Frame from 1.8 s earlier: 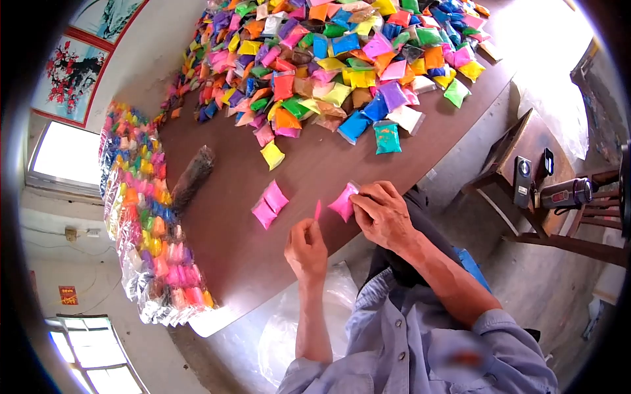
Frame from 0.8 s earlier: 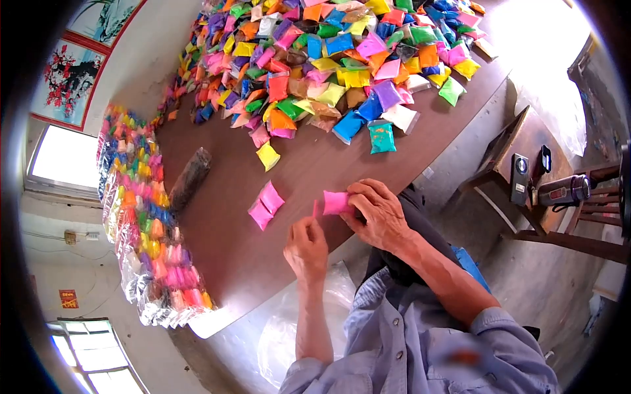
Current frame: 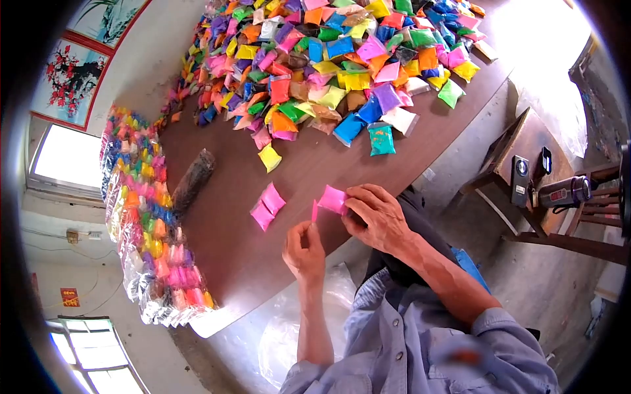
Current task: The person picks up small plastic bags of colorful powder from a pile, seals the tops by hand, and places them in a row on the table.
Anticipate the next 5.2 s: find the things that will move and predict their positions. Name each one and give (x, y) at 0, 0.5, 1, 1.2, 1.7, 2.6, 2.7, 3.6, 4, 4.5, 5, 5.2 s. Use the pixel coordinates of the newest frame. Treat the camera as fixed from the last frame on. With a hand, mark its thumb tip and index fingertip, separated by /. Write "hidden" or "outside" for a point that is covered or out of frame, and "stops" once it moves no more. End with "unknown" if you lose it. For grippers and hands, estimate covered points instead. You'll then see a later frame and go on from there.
small bag of pink powder: (333, 200) (349, 208) (352, 209) (349, 206) (370, 205) (465, 170) (472, 170) (466, 178) stops
thin pink plastic stick: (314, 213) (353, 211) (356, 208) (357, 207) (326, 196) (422, 197) (386, 182) (313, 147) (322, 152) (316, 154) (332, 157) (395, 189)
left hand: (311, 225)/(308, 225) (350, 221)/(346, 221) (339, 216)/(338, 216) (349, 219)/(346, 218) (321, 207)/(319, 206) (412, 206)/(411, 204) (380, 193)/(379, 194) (308, 155)/(306, 154) (314, 158)/(311, 156) (311, 161)/(308, 161) (324, 164)/(324, 163) (379, 190)/(377, 188)
right hand: (348, 218)/(348, 202) (366, 206)/(368, 203) (368, 203)/(372, 206) (369, 203)/(374, 208) (384, 199)/(382, 207) (488, 168)/(484, 179) (494, 169)/(489, 181) (487, 175)/(481, 186) stops

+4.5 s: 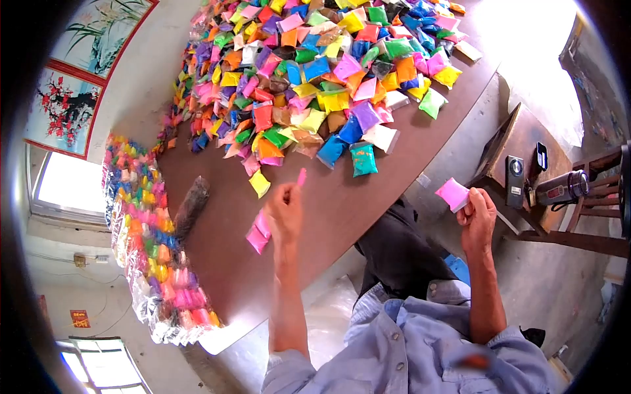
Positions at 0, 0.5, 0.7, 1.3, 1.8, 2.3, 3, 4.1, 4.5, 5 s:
small bag of pink powder: (453, 194) (448, 194) (450, 194) (452, 196) (456, 196) (446, 196) (331, 226) (325, 218) (310, 210) (277, 207)
thin pink plastic stick: (301, 179) (317, 181) (379, 209) (321, 182) (387, 199) (394, 204) (243, 271) (222, 251) (214, 226) (214, 225)
left hand: (296, 186)/(293, 186) (310, 188)/(309, 187) (363, 211)/(361, 208) (311, 186)/(309, 187) (378, 208)/(375, 204) (384, 215)/(384, 211) (245, 279)/(245, 280) (223, 259)/(225, 260) (216, 235)/(217, 235) (214, 234)/(216, 233)
right hand: (474, 190)/(469, 201) (470, 188)/(465, 202) (470, 190)/(465, 202) (473, 192)/(467, 203) (477, 191)/(471, 203) (469, 193)/(462, 203) (333, 218)/(337, 221) (331, 256)/(315, 225) (317, 230)/(301, 216) (282, 219)/(267, 211)

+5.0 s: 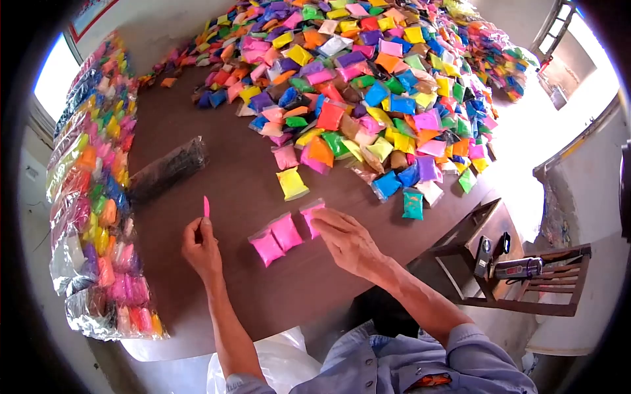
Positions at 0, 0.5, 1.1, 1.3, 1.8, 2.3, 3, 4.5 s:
thin pink plastic stick: (206, 208) (199, 210) (195, 212) (193, 211) (192, 212) (190, 213) (189, 214) (235, 271)
small bag of pink powder: (476, 151) (476, 151) (476, 151) (476, 151) (476, 151) (476, 151) (486, 150) (362, 253)
left hand: (204, 219)/(203, 219) (201, 220)/(202, 220) (198, 220)/(199, 221) (197, 219)/(200, 220) (197, 218)/(199, 220) (197, 218)/(198, 221) (195, 218)/(195, 220) (281, 286)/(273, 283)
right hand: (327, 236)/(315, 221) (377, 223)/(372, 208) (452, 202)/(453, 196) (453, 205)/(454, 198) (454, 209)/(456, 200) (460, 202)/(464, 198) (493, 154)/(493, 155) (381, 249)/(376, 242)

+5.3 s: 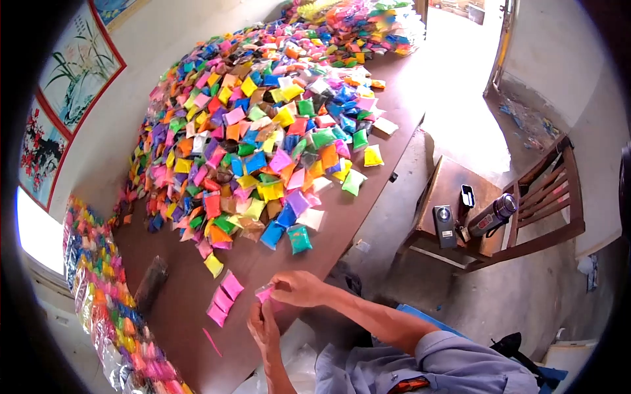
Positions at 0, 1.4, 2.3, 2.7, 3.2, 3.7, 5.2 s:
left hand: (266, 302)/(266, 313) (260, 295)/(268, 299) (269, 298)/(274, 300) (270, 298)/(275, 302) (267, 297)/(273, 299) stops
right hand: (274, 295)/(274, 285) (270, 293)/(276, 292) (273, 282)/(274, 284) (271, 281)/(278, 286) (271, 288)/(274, 287) stops

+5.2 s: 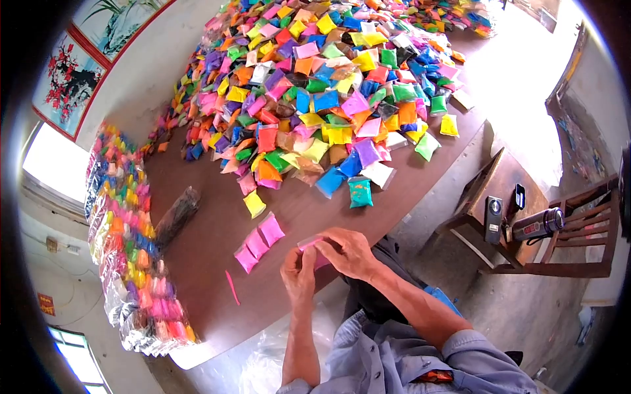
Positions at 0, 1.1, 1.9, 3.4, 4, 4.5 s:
small bag of pink powder: (314, 250) (310, 240) (310, 240) (321, 236) (313, 240) (312, 247)
left hand: (310, 248)/(313, 254) (312, 246)/(314, 249) (308, 247)/(310, 249) (331, 252)/(316, 241) (308, 248)/(308, 245) (306, 247)/(310, 248)

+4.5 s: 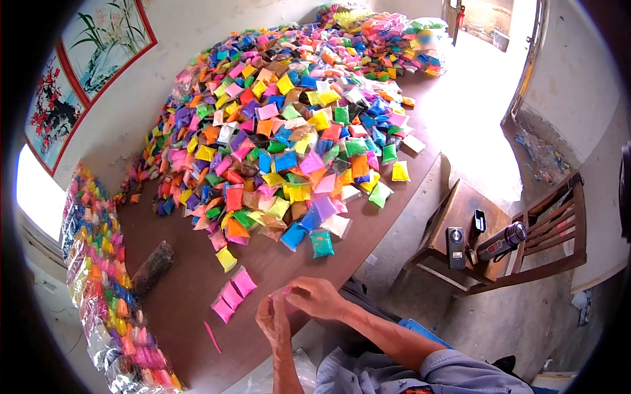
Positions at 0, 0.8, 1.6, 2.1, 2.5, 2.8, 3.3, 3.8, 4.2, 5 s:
right hand: (290, 297)/(289, 289) (288, 294)/(286, 284) (291, 285)/(292, 276) (290, 287)/(291, 279) (288, 294)/(288, 288) (290, 289)/(287, 282) (289, 287)/(291, 287) (286, 285)/(290, 286) (289, 279)/(291, 282) (291, 279)/(293, 278)

